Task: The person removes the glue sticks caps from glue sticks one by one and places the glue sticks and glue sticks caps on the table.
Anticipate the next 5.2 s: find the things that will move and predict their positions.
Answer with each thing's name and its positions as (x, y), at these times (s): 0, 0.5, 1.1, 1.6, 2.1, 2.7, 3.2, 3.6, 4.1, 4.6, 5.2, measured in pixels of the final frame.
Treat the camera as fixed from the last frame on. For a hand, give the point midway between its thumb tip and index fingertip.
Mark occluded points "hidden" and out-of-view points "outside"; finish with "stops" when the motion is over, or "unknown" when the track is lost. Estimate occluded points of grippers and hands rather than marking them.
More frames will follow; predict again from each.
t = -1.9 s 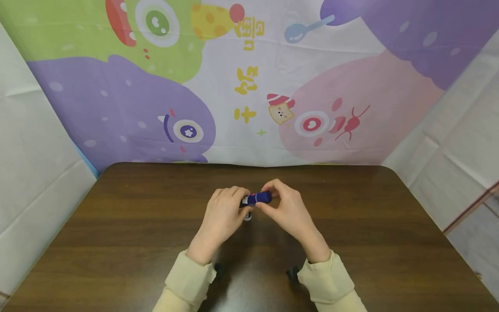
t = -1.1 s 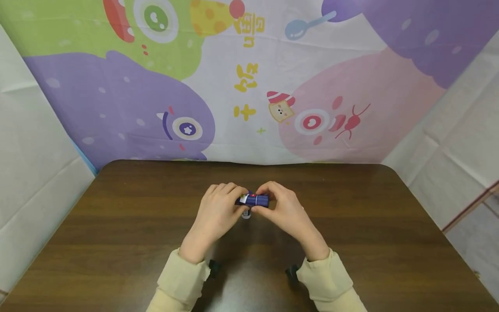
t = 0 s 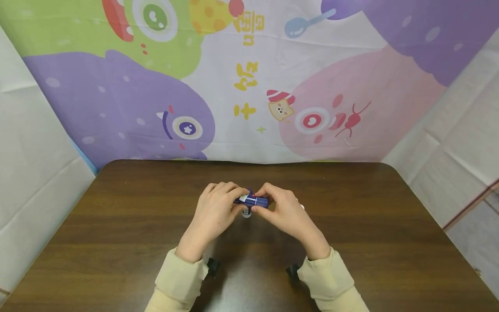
dark blue glue stick: (244, 199) (243, 200) (245, 202) (247, 202) (248, 203) (247, 201) (245, 195) (238, 189) (231, 183) (221, 180) (214, 181)
dark blue glue stick cap: (263, 202) (262, 203) (263, 202) (265, 202) (267, 201) (268, 199) (271, 193) (274, 191) (284, 183) (293, 181) (303, 180)
left hand: (245, 198) (245, 199) (245, 199) (246, 200) (247, 201) (245, 198) (239, 193) (234, 187) (225, 181) (216, 179) (209, 181)
right hand: (251, 202) (250, 202) (251, 203) (254, 203) (256, 202) (258, 199) (260, 193) (263, 190) (276, 181) (286, 178) (297, 177)

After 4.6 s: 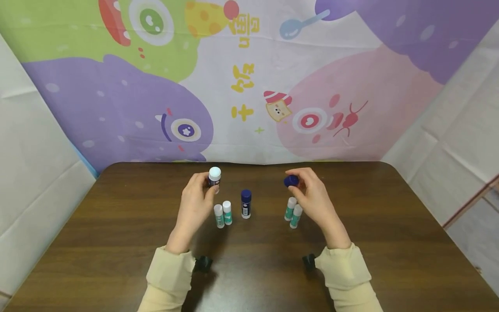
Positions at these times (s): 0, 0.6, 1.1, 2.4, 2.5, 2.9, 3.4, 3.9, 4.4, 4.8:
dark blue glue stick: (214, 180) (209, 182) (205, 184) (207, 195) stops
dark blue glue stick cap: (291, 181) (301, 180) (306, 187) (306, 204) (306, 204) (306, 204) (306, 204) hidden hidden hidden
left hand: (215, 180) (207, 182) (204, 185) (204, 195) (204, 196) (202, 191) (194, 179) (204, 175) (231, 187) (240, 194)
right hand: (283, 179) (295, 177) (299, 185) (300, 200) (300, 201) (302, 197) (302, 186) (291, 194) (289, 208) (289, 211)

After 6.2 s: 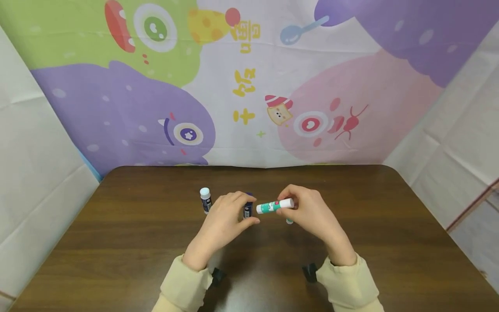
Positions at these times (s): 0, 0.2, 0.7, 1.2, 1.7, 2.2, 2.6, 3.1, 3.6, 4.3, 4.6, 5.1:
green and white glue stick: (268, 207) (265, 205) (254, 207) (252, 206) (251, 206) (250, 202) (244, 197) (228, 189) (219, 187) (206, 194) (200, 198) (201, 209)
white glue stick cap: (286, 204) (283, 202) (272, 204) (270, 206) (272, 205) (278, 202) (286, 199) (296, 195) (304, 197) (305, 204) (307, 210) (306, 210)
left hand: (255, 208) (256, 208) (257, 207) (253, 207) (252, 207) (249, 202) (242, 197) (229, 188) (221, 186) (206, 192) (201, 196) (200, 205)
right hand: (275, 204) (272, 202) (261, 205) (262, 207) (263, 206) (266, 204) (274, 200) (284, 196) (293, 198) (297, 205) (299, 210) (300, 209)

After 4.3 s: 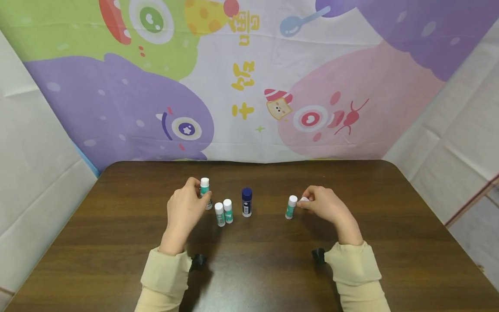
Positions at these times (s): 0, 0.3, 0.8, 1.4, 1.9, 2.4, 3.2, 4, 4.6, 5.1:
green and white glue stick: (204, 190) (198, 194) (200, 205) (196, 207) (196, 207) (196, 207) hidden (195, 208) stops
white glue stick cap: (304, 200) (306, 205) (306, 206) (307, 211) (309, 213) (309, 213) (308, 217) hidden hidden hidden
green and white glue stick: (290, 210) (290, 210) (290, 210) (290, 210) (290, 210) (290, 210) (290, 210) (290, 210) (289, 211) (280, 215)
left hand: (204, 188) (199, 192) (198, 201) (194, 204) (194, 204) (195, 202) (208, 188) (236, 197) (244, 202) (248, 203)
right hand: (296, 201) (298, 205) (299, 205) (303, 209) (306, 214) (305, 214) (290, 192) (282, 194) (284, 199) (278, 202)

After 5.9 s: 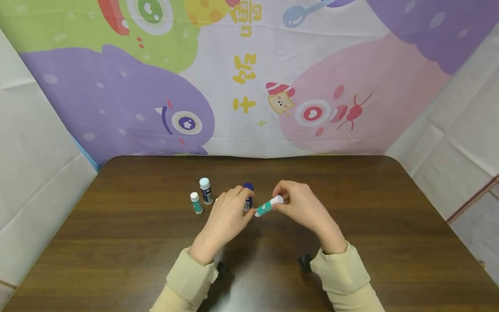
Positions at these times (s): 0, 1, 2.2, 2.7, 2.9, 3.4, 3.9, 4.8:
green and white glue stick: (264, 209) (257, 204) (255, 207) (255, 207) (255, 207) (254, 209) (253, 209) (222, 184)
white glue stick cap: (277, 200) (269, 200) (269, 206) (269, 206) (269, 206) (269, 207) (269, 207) (281, 197)
left hand: (252, 201) (256, 203) (254, 207) (254, 207) (254, 207) (254, 209) (254, 209) (223, 183)
right hand: (269, 200) (262, 200) (262, 206) (261, 206) (261, 207) (262, 208) (262, 208) (273, 197)

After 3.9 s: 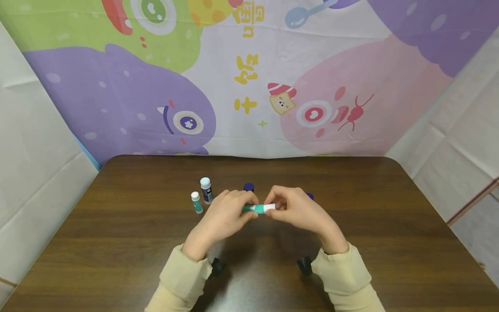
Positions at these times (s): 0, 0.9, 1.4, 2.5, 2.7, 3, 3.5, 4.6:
green and white glue stick: (254, 209) (224, 183) (193, 170) (185, 190) (186, 192) (187, 194) stops
white glue stick cap: (270, 207) (282, 197) (287, 196) (290, 201) (289, 202) (290, 203) (293, 205) hidden
left hand: (254, 209) (224, 183) (194, 167) (186, 186) (186, 188) (187, 190) (189, 192) (185, 185)
right hand: (263, 208) (274, 197) (276, 195) (285, 198) (285, 199) (286, 200) (290, 201) (269, 189)

